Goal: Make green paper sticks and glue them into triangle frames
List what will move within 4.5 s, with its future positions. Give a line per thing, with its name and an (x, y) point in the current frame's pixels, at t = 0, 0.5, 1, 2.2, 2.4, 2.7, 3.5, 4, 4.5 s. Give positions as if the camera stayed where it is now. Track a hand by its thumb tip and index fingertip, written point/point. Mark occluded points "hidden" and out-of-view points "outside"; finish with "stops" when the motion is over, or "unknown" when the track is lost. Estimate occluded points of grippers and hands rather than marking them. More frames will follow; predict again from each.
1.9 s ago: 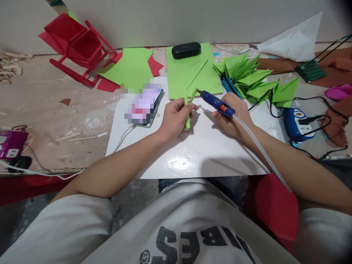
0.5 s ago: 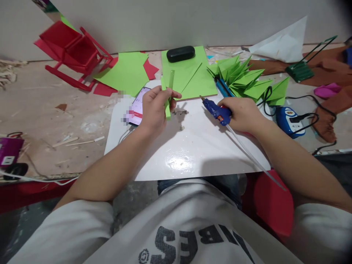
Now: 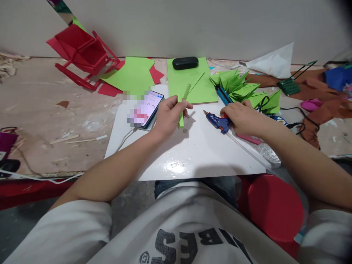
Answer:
green paper stick folded into a triangle: (183, 109) (186, 112) (186, 129) (192, 119) (193, 121) (194, 120) (194, 119) (196, 117) (202, 119)
left hand: (188, 101)/(186, 108) (193, 95)/(186, 106) (187, 99)/(183, 107) (192, 108)/(189, 113) (193, 109)/(190, 113) (193, 109)/(191, 113) (196, 113)/(192, 116) (201, 122)/(199, 112) (205, 130)/(200, 118)
right hand: (232, 122)/(222, 117) (189, 115)/(192, 108) (187, 137)/(192, 135) (193, 122)/(196, 130) (193, 121)/(195, 128) (193, 122)/(194, 128) (191, 123)/(195, 128) (190, 123)/(196, 128) (207, 116)/(205, 113)

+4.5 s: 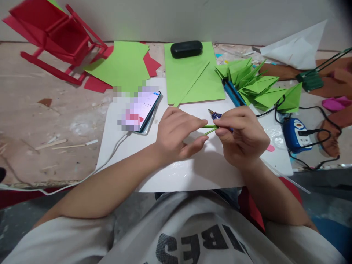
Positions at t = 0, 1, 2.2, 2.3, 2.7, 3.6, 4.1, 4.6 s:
green paper stick folded into a triangle: (208, 130) (189, 148) (197, 138) (198, 138) (202, 136) (184, 144) (200, 135) (203, 132)
left hand: (210, 143)/(204, 126) (198, 121)/(200, 121) (199, 126)/(206, 120) (200, 128)/(208, 122) (204, 135)/(212, 125) (181, 99)/(188, 102) (200, 122)/(207, 118) (203, 130)/(211, 121)
right hand: (214, 129)/(211, 123) (237, 103)/(238, 106) (196, 146)/(198, 148) (197, 144)/(200, 148) (203, 136)/(203, 144) (190, 156)/(186, 157) (195, 145)/(199, 152) (195, 144)/(202, 153)

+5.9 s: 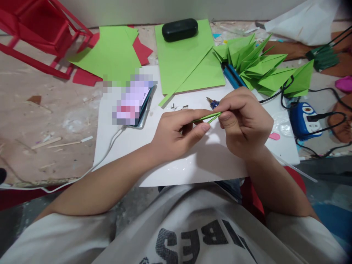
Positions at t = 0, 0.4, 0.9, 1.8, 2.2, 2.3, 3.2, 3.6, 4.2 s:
blue hot glue gun: (216, 104) (216, 104) (216, 104) (253, 105) (280, 103) (287, 103) (335, 99) (331, 99) (331, 99)
green paper stick folded into a triangle: (205, 120) (199, 124) (199, 138) (182, 113) (183, 112) (184, 112) (187, 114) (192, 120) (193, 115)
left hand: (214, 125)/(216, 118) (220, 123)/(212, 121) (225, 131)/(207, 136) (188, 86)/(185, 97) (190, 89)/(187, 99) (190, 88)/(188, 100) (195, 95)/(191, 103) (203, 103)/(196, 108) (209, 106)/(199, 113)
right hand: (220, 112)/(214, 115) (219, 105)/(213, 112) (209, 111)/(210, 118) (259, 113)/(257, 98) unknown

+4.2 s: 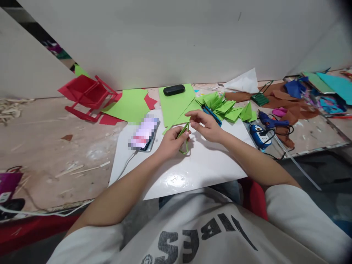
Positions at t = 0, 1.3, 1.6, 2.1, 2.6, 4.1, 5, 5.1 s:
green paper stick folded into a triangle: (185, 138) (185, 144) (185, 144) (184, 146) (184, 148) (179, 120) (176, 125) (177, 124)
left hand: (194, 132)/(189, 136) (195, 143)/(190, 147) (195, 142)/(189, 149) (194, 130)/(192, 147) (194, 132)/(191, 147) (169, 117)/(168, 124) (166, 119)/(163, 124) (167, 119)/(161, 120)
right hand: (191, 124)/(185, 116) (194, 136)/(193, 138) (193, 136)/(192, 138) (193, 137)/(188, 138) (192, 136)/(191, 139) (195, 130)/(196, 132) (190, 136)/(191, 139) (191, 134)/(192, 137)

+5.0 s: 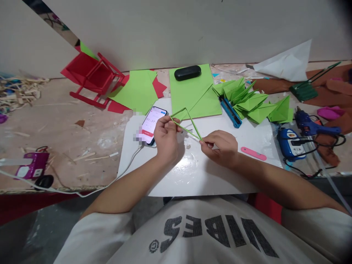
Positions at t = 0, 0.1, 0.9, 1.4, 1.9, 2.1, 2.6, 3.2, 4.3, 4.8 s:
green paper stick folded into a triangle: (186, 124) (187, 123) (185, 119) (187, 120) (188, 123) (188, 124) (187, 122) (214, 93) (203, 103) (197, 110)
left hand: (174, 117)/(170, 120) (175, 117)/(169, 115) (173, 121)/(165, 119) (174, 118)/(169, 115) (177, 117)/(171, 114) (177, 117)/(172, 114) (179, 116)/(171, 116) (198, 143)/(191, 127) (197, 143)/(194, 140) (191, 126)/(188, 129)
right hand: (201, 139)/(201, 143) (203, 137)/(203, 141) (206, 133)/(204, 134) (206, 135)/(206, 138) (203, 139)/(204, 144) (203, 141)/(204, 145) (206, 137)/(207, 142) (228, 110)/(229, 114) (220, 119)/(223, 122) (221, 121)/(221, 122)

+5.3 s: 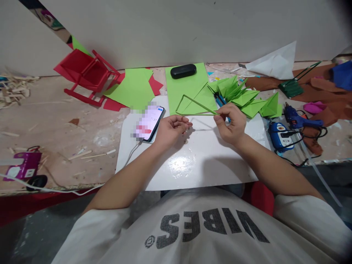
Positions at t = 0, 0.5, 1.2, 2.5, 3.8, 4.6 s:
green paper stick folded into a triangle: (193, 107) (192, 107) (193, 108) (195, 131) (191, 139) (193, 139)
left hand: (192, 125)/(187, 122) (189, 116)/(185, 128) (149, 122)/(160, 114) (194, 131)/(194, 124) (143, 120)/(149, 117) (203, 138)/(193, 144)
right hand: (215, 116)/(216, 117) (215, 115)/(215, 116) (216, 115)/(217, 116) (203, 131)/(204, 131) (203, 124)/(207, 128) (199, 130)/(204, 133)

